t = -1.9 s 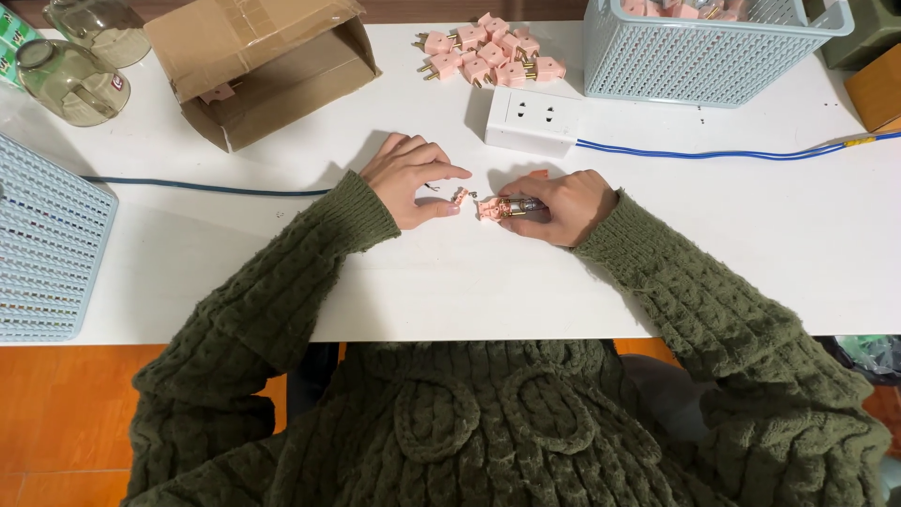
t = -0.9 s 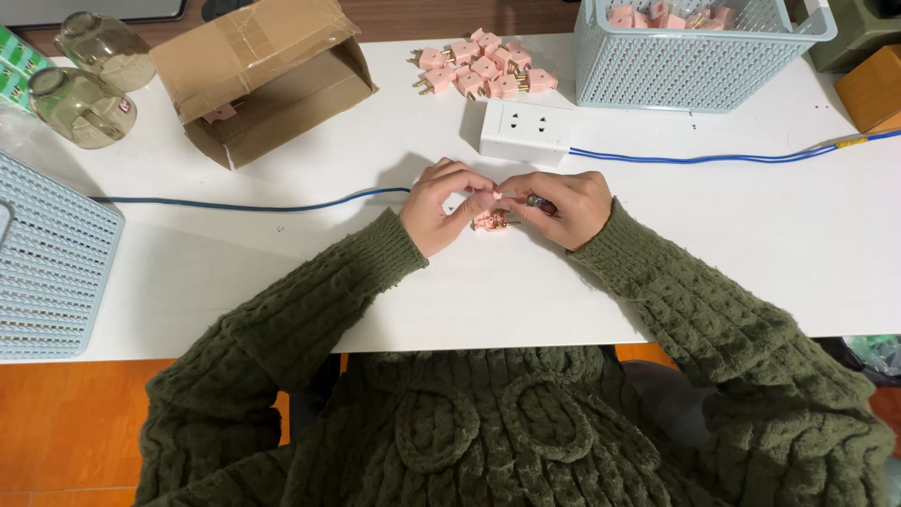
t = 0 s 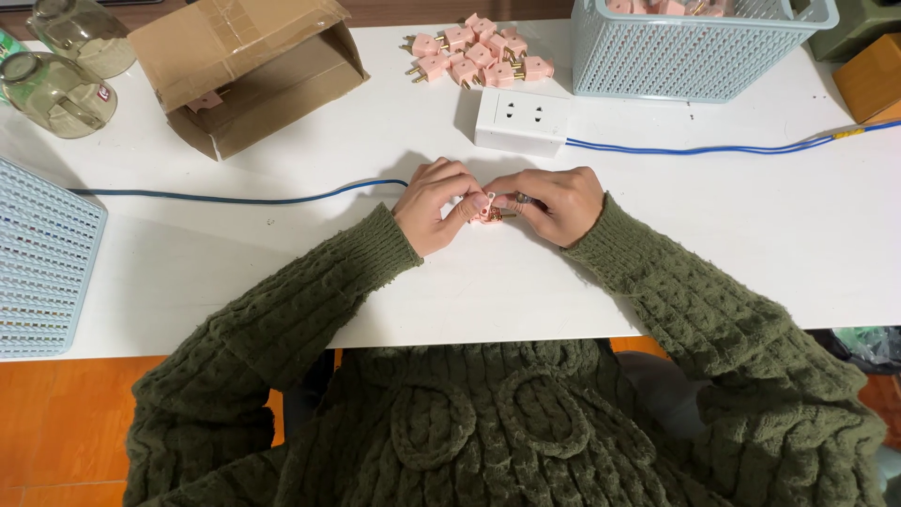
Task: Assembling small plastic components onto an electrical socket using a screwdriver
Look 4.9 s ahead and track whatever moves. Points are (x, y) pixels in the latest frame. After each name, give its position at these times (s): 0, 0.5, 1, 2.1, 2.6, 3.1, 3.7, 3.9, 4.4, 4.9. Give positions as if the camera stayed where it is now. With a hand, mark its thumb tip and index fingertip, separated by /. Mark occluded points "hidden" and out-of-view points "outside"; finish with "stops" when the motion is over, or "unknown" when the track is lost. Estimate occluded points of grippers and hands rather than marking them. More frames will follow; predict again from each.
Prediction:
left hand: (485, 197)/(475, 209) (482, 192)/(483, 189) (482, 210)/(474, 207) (449, 199)/(437, 190) (445, 195)/(432, 194) (445, 196)/(432, 191) (440, 194)/(427, 189) (440, 192)/(426, 189) (480, 188)/(475, 185) (484, 190)/(483, 189)
right hand: (497, 197)/(489, 186) (492, 201)/(496, 189) (483, 222)/(480, 198) (492, 223)/(497, 196) (493, 223)/(495, 198) (491, 220)/(494, 187) (491, 219)/(494, 188) (492, 221)/(493, 189) (477, 213)/(480, 199) (487, 196)/(491, 187)

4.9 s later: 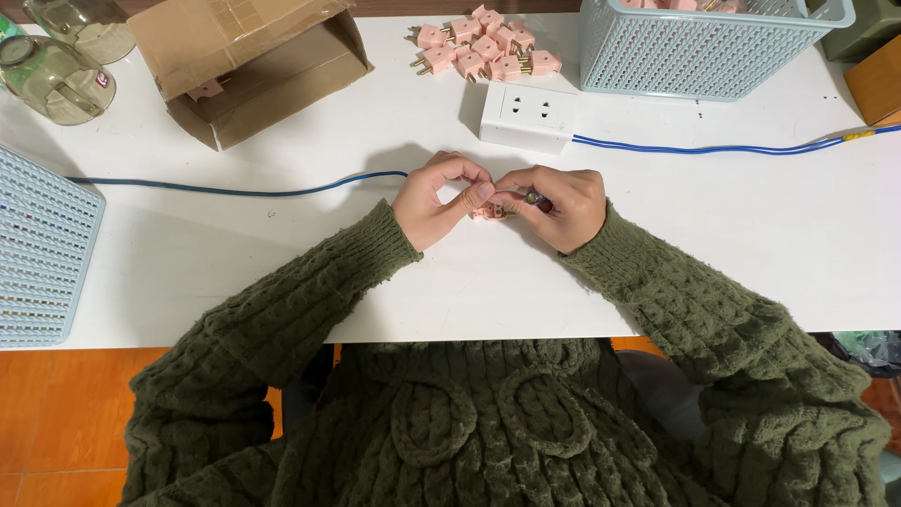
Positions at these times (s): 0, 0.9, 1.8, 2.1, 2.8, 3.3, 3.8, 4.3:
clear-handled screwdriver: (539, 201) (531, 200) (515, 209) (524, 206) (519, 210) (520, 211) (543, 189) (545, 194)
left hand: (492, 186)/(490, 185) (495, 222)/(488, 189) (479, 218)/(474, 202) (488, 212)/(476, 208) (486, 214)/(473, 212) (489, 212)/(473, 207) (495, 177)/(494, 178) (497, 175)/(502, 179)
right hand: (495, 192)/(499, 183) (499, 204)/(504, 199) (499, 219)/(499, 206) (499, 231)/(499, 188) (499, 230)/(498, 197) (497, 230)/(496, 197) (503, 191)/(508, 168) (507, 182)/(509, 179)

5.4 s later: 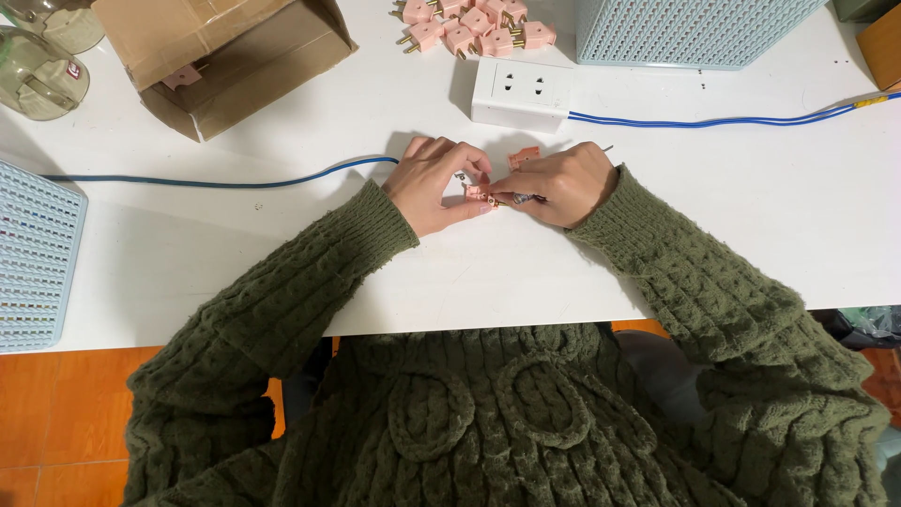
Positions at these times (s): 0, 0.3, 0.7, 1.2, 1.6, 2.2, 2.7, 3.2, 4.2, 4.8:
clear-handled screwdriver: (529, 197) (528, 196) (520, 195) (521, 184) (520, 179) (520, 178) (517, 182) (519, 175) (545, 134) (520, 160)
left hand: (488, 207)/(484, 170) (489, 210)/(486, 170) (489, 210)/(487, 169) (490, 212)/(490, 172) (492, 211)/(493, 169) (491, 207)/(495, 161) (490, 206)/(495, 160) (491, 207)/(494, 159) (489, 205)/(483, 160) (491, 206)/(491, 149)
right hand: (499, 198)/(502, 194) (498, 196)/(506, 190) (498, 197)/(503, 192) (497, 196)/(504, 192) (497, 192)/(502, 188) (495, 192)/(500, 182) (496, 193)/(499, 184) (496, 193)/(500, 182) (532, 153)/(528, 119) (513, 171)/(510, 147)

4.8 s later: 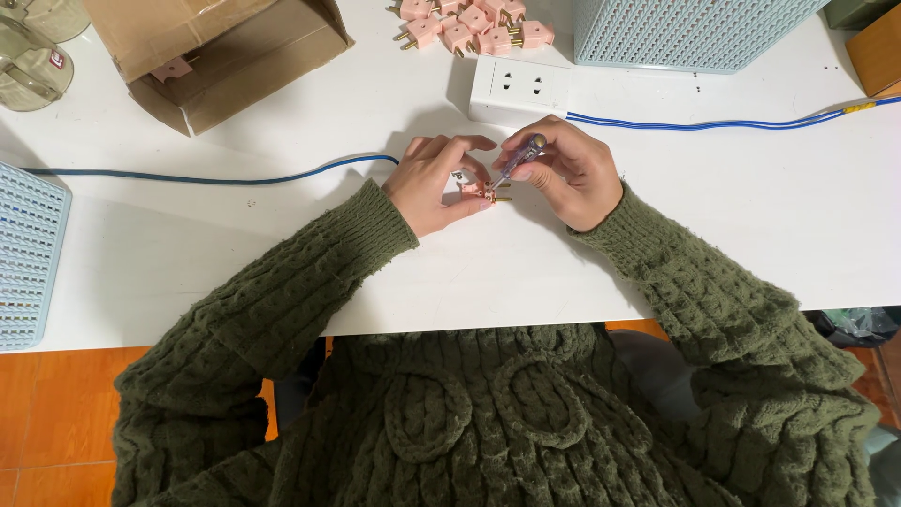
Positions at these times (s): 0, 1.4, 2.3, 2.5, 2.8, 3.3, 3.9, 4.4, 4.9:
clear-handled screwdriver: (520, 158) (519, 155) (516, 159) (510, 153) (506, 157) (508, 156) (507, 158) (515, 144) (548, 146)
left hand: (489, 203)/(490, 147) (492, 206)/(487, 152) (486, 206)/(480, 151) (489, 207)/(480, 158) (489, 207)/(481, 163) (487, 207)/(483, 163) (489, 205)/(488, 154) (489, 205)/(485, 160) (455, 173)/(458, 143)
right hand: (513, 169)/(510, 145) (512, 163)/(508, 140) (521, 161)/(502, 121) (508, 163)/(511, 108) (505, 162)/(497, 125) (511, 155)/(503, 121) (515, 151)/(498, 125) (512, 154)/(518, 104) (522, 153)/(522, 119)

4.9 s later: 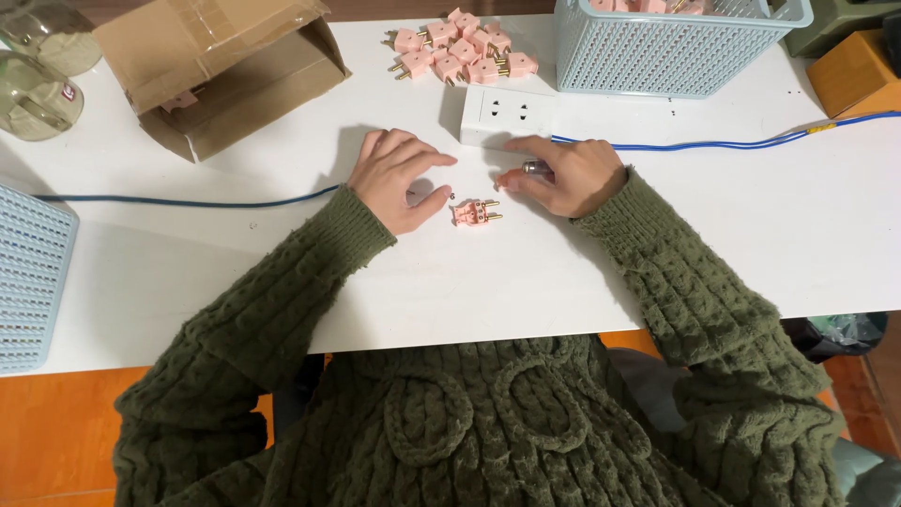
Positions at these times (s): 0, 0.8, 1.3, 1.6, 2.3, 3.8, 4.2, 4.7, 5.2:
pink plug cover: (510, 180) (479, 199) (471, 181) (479, 203) (474, 210) (469, 222) (474, 216) (474, 202) (475, 193)
clear-handled screwdriver: (536, 168) (510, 187) (505, 184) (515, 195) (503, 203) (494, 208) (500, 204) (508, 195) (507, 190)
left hand: (449, 194)/(451, 165) (469, 199)/(465, 190) (457, 174)/(452, 180) (460, 226)/(455, 184) (445, 215)/(450, 189) (480, 212)/(467, 206) (473, 206)/(466, 203) (470, 218)/(471, 199) (469, 201)/(471, 190)
right hand: (511, 174)/(511, 143) (478, 196)/(487, 189) (472, 203)/(475, 166) (490, 219)/(490, 192) (481, 229)/(478, 198) (474, 240)/(479, 205) (478, 233)/(483, 200) (481, 221)/(490, 193) (482, 216)/(487, 183)

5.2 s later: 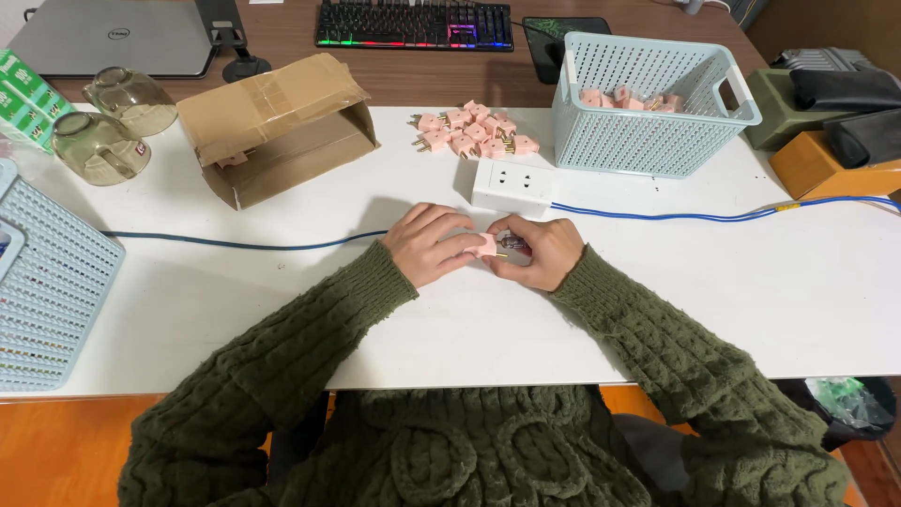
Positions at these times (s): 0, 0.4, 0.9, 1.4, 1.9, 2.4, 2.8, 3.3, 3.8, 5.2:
pink plug base with brass pins: (483, 246) (438, 184) (436, 174) (455, 196) (471, 211) (473, 211) (474, 209) (467, 198) (443, 179) (447, 182)
pink plug cover: (483, 244) (438, 180) (437, 172) (456, 195) (469, 208) (470, 209) (473, 208) (467, 197) (443, 179) (447, 183)
clear-handled screwdriver: (511, 242) (497, 227) (480, 236) (501, 229) (509, 230) (512, 228) (515, 222) (530, 195) (532, 205) (491, 201)
small metal screw: (459, 241) (459, 241) (453, 236) (469, 226) hidden hidden hidden hidden hidden hidden
left hand: (477, 250)/(480, 240) (443, 194)/(430, 174) (432, 186)/(433, 169) (452, 207)/(453, 191) (468, 226)/(472, 209) (465, 220)/(473, 210) (469, 223)/(470, 210) (456, 207)/(460, 196) (433, 187)/(439, 178) (436, 192)/(442, 185)
right hand: (488, 264)/(493, 236) (478, 225)/(473, 214) (461, 235)/(459, 232) (476, 229)/(474, 219) (477, 224)/(476, 219) (477, 222)/(477, 217) (480, 220)/(484, 214) (517, 193)/(508, 192) (509, 207)/(521, 185) (513, 210)/(505, 209)

